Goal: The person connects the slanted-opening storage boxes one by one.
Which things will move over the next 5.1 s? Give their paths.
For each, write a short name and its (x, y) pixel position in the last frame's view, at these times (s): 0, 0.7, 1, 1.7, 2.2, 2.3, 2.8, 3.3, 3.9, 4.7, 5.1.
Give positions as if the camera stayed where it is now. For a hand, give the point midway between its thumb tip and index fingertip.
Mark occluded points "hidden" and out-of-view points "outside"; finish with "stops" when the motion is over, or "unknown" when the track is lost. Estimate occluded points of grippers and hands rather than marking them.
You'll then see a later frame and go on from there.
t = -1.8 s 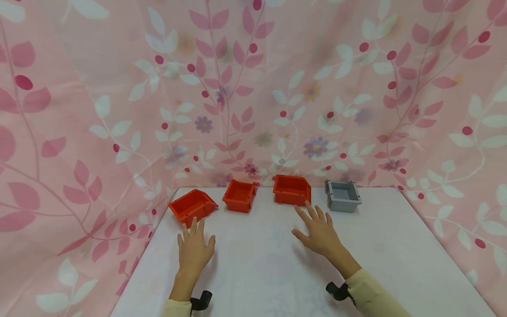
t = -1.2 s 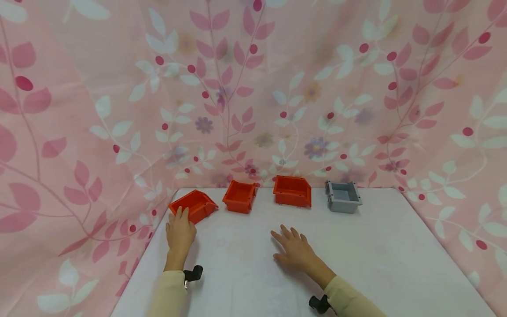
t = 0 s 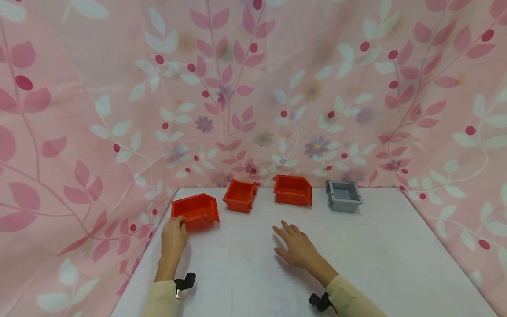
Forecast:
red slanted-opening storage box: (195, 212) (220, 225) (234, 235) (253, 265) (258, 269) stops
left hand: (181, 223) (202, 236) (214, 243) (233, 261) (238, 262) (239, 259) (237, 246) (243, 250) stops
right hand: (272, 241) (283, 236) (285, 236) (292, 241) (293, 242) (293, 243) (292, 243) (284, 232) (265, 210) (246, 197) (240, 208)

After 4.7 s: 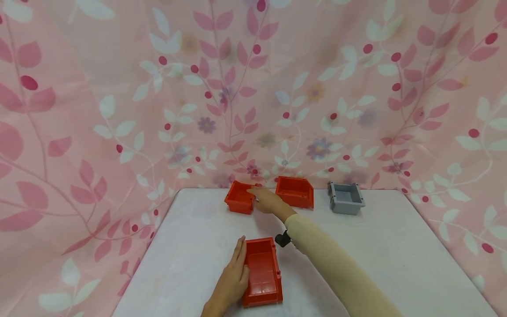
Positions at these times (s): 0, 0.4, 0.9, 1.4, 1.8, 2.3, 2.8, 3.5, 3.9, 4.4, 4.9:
red slanted-opening storage box: (242, 197) (242, 196) (246, 201) (254, 195) (275, 198) (295, 214) (306, 232) (307, 233) (311, 231) (312, 235) (314, 236)
right hand: (248, 198) (241, 209) (251, 207) (261, 206) (285, 213) (306, 231) (323, 245) (315, 234) (297, 241) (317, 246) (337, 231)

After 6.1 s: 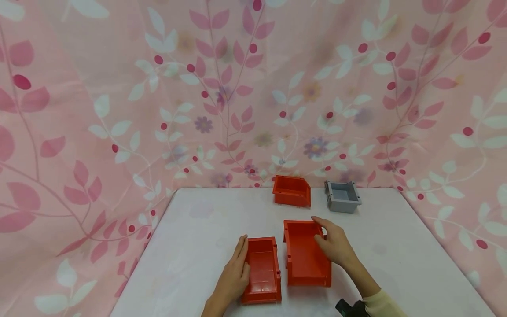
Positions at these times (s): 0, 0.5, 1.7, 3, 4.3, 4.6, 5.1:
red slanted-opening storage box: (307, 253) (302, 257) (300, 263) (301, 268) (285, 264) stops
left hand: (246, 250) (247, 250) (247, 250) (247, 250) (236, 249) stops
right hand: (314, 226) (308, 231) (271, 233) (257, 242) (282, 233) (291, 212) (295, 192)

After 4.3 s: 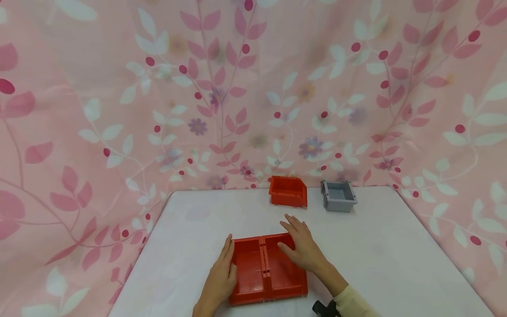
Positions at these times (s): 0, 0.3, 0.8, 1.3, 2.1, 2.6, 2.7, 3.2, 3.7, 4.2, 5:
red slanted-opening storage box: (288, 191) (288, 191) (288, 191) (286, 191) (288, 196) (288, 206) (289, 206) (295, 198) (300, 201) (308, 213) (316, 235)
right hand: (278, 235) (287, 213) (291, 192) (294, 184) (297, 189) (298, 201) (298, 201) (305, 194) (313, 197) (321, 209) (329, 231)

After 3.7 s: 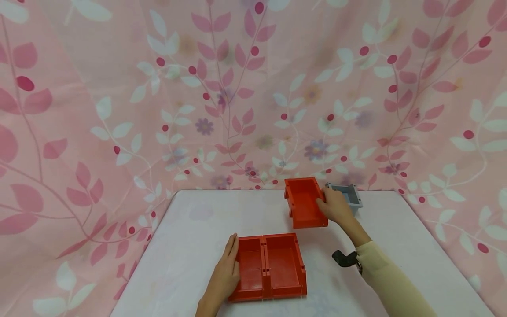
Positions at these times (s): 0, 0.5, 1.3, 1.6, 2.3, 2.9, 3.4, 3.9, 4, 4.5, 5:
red slanted-opening storage box: (306, 203) (313, 214) (321, 236) (323, 242) (322, 250) stops
right hand: (318, 198) (326, 211) (334, 233) (336, 239) (335, 246) (334, 244) (295, 223) (289, 229) stops

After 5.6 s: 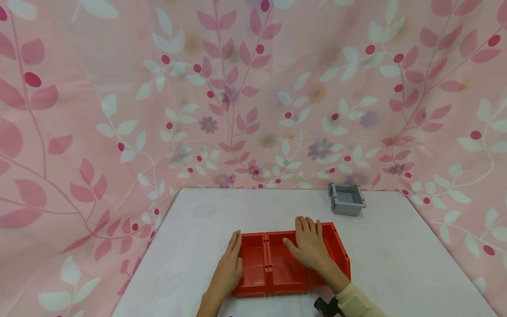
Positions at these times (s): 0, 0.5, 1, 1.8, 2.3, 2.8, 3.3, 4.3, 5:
gray slanted-opening storage box: (347, 199) (347, 199) (347, 199) (347, 199) (347, 199) (347, 199) (349, 197) (350, 209) (353, 212)
right hand: (289, 231) (290, 233) (289, 233) (289, 235) (288, 237) (308, 216) (336, 200) (370, 211) (372, 206)

